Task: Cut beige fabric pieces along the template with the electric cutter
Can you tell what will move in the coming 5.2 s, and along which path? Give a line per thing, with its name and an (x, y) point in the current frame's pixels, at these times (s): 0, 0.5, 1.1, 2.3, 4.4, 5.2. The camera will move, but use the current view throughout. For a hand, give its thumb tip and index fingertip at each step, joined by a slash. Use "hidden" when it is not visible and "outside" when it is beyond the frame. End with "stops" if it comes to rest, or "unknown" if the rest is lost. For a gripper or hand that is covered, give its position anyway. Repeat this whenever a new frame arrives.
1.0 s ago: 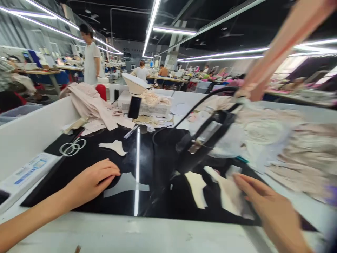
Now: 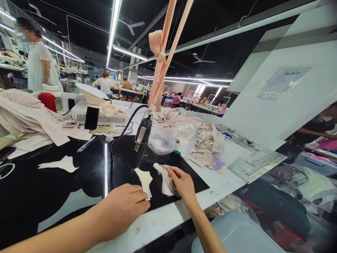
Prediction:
translucent gray fabric piece: (170, 178) (174, 178) (183, 177) (168, 187) (80, 186) (62, 196)
left hand: (138, 206)/(148, 208) (158, 187)/(161, 189) (163, 187)/(169, 187) (154, 180)/(159, 187) (64, 171)/(53, 187) (52, 188)/(57, 193)
right hand: (166, 168)/(166, 170) (176, 167)/(174, 169) (191, 168)/(188, 169) (171, 169)/(167, 169) unknown

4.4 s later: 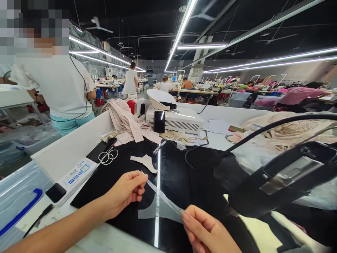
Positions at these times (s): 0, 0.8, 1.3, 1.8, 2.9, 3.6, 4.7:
translucent gray fabric piece: (157, 210) (157, 210) (157, 210) (157, 210) (162, 216) (162, 214) (168, 212)
translucent gray fabric piece: (163, 197) (165, 210) (162, 207) (167, 212) (162, 211) (162, 211) (168, 211)
left hand: (150, 175)/(140, 185) (159, 198)/(155, 201) (157, 196)/(155, 206) (168, 203)/(163, 208) (155, 202)/(152, 208) (156, 201)/(152, 209) (173, 226)/(167, 211)

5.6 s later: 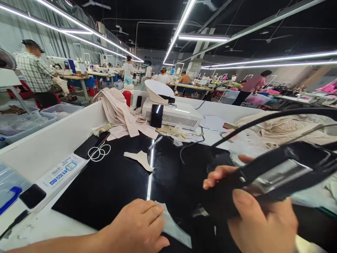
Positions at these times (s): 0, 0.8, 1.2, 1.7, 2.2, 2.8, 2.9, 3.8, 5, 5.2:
black electric cutter: (271, 179) (239, 171) (239, 170) (232, 169) (243, 167) (325, 235) (324, 234) (316, 233) (314, 227) (305, 223)
translucent gray fabric piece: (168, 223) (169, 227) (170, 227) (169, 226) (170, 226) (167, 225) (168, 226) (169, 222) (170, 223) (162, 221)
translucent gray fabric piece: (168, 222) (169, 225) (170, 225) (169, 224) (170, 224) (168, 224) (168, 225) (169, 222) (170, 223) (162, 221)
left hand: (173, 239)/(161, 221) (171, 242)/(162, 223) (171, 240)/(162, 224) (171, 242)/(162, 224) (170, 242)/(165, 224) (166, 244)/(166, 225) (166, 243)/(166, 225) outside/(185, 241) outside/(184, 245) (149, 236)/(157, 216)
right hand: (228, 179)/(233, 158) (197, 175)/(208, 160) (197, 174)/(205, 158) (193, 171)/(200, 157) (201, 174)/(209, 158) (270, 231)/(265, 197) (268, 233)/(265, 199) (262, 232)/(263, 200) (258, 224)/(261, 198) (257, 219)/(256, 188)

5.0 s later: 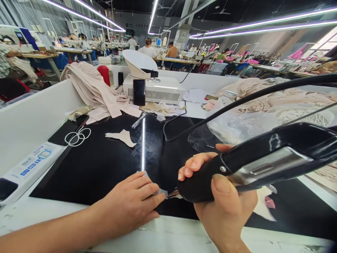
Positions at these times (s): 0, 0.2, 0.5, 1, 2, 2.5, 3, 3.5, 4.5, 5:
black electric cutter: (258, 164) (249, 162) (189, 147) (160, 141) (176, 139) (192, 131) (175, 135) (169, 147) (204, 132) (194, 140)
translucent gray fabric piece: (153, 185) (145, 184) (138, 182) (131, 189) (139, 184) (144, 186) (141, 185) (139, 189) (136, 180) (130, 182)
translucent gray fabric piece: (153, 185) (145, 184) (138, 182) (131, 189) (139, 184) (144, 186) (141, 185) (139, 189) (136, 180) (130, 182)
left hand: (159, 212)/(164, 197) (134, 198)/(141, 182) (119, 198)/(123, 186) (112, 183)/(120, 179) (118, 185)/(126, 190) (130, 199)/(144, 177) (130, 200)/(142, 176) (128, 209)/(144, 176) (119, 163)/(124, 170) (126, 210)/(142, 181)
right hand: (213, 168)/(220, 148) (210, 164)/(216, 140) (158, 158)/(169, 134) (131, 156)/(144, 134) (144, 150)/(159, 127) (158, 142)/(172, 127) (149, 144)/(162, 128) (146, 152)/(159, 134) (172, 141)/(185, 126) (156, 152)/(170, 134)

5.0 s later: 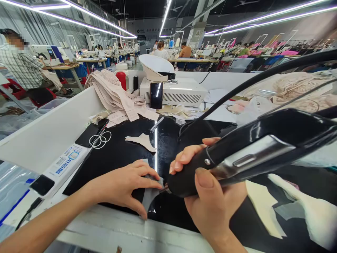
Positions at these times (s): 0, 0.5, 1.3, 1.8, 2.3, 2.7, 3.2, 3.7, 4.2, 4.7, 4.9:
black electric cutter: (247, 153) (241, 161) (236, 183) (274, 165) (271, 164) (272, 182) (270, 178) (272, 170) (267, 181) (291, 165) (291, 157)
translucent gray fabric piece: (152, 190) (152, 190) (153, 194) (164, 186) (167, 199) (169, 199) (169, 198) (170, 189) (169, 191) stops
translucent gray fabric piece: (152, 190) (152, 190) (153, 194) (164, 186) (167, 199) (169, 199) (169, 198) (170, 189) (169, 191) stops
left hand: (149, 221)/(165, 191) (148, 224)/(164, 189) (149, 219)/(163, 194) (153, 202)/(158, 192) (160, 206)/(167, 203) (158, 214)/(169, 204) (158, 212)/(168, 202) (158, 220)/(172, 203) (158, 221)/(171, 203) (163, 222)/(169, 206) (165, 225)/(177, 203)
right hand: (195, 163)/(208, 144) (189, 166)/(200, 147) (181, 189)/(192, 161) (226, 166)/(236, 145) (219, 176)/(228, 150) (219, 190)/(224, 158) (212, 182)/(223, 156) (219, 175)/(229, 150) (212, 187)/(218, 159) (236, 163)/(249, 147) (231, 163)/(245, 146)

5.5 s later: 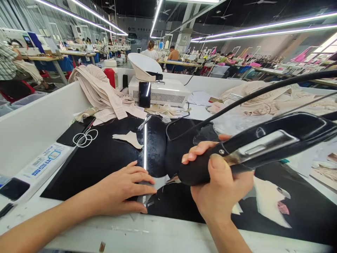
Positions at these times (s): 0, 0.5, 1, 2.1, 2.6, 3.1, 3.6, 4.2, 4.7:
black electric cutter: (253, 145) (251, 146) (245, 146) (251, 146) (248, 136) (294, 133) stops
translucent gray fabric piece: (156, 185) (157, 184) (156, 184) (156, 184) (149, 184) (144, 183) (141, 173) (133, 137) (133, 138)
translucent gray fabric piece: (156, 185) (157, 184) (156, 184) (156, 184) (149, 184) (144, 183) (141, 173) (133, 137) (133, 138)
left hand: (147, 213)/(159, 194) (146, 213)/(158, 194) (145, 211)/(158, 194) (143, 210)/(157, 195) (140, 177)/(144, 170) (140, 175)/(143, 170) (143, 163)/(140, 164) (132, 129)/(130, 129) (132, 134)/(131, 135)
right hand: (205, 149)/(220, 138) (206, 148)/(221, 137) (203, 149)/(218, 139) (204, 149)/(218, 138) (204, 144)/(212, 132) (152, 169)/(146, 163) (150, 158)/(152, 166) (138, 133)/(136, 138) (137, 140)/(139, 142)

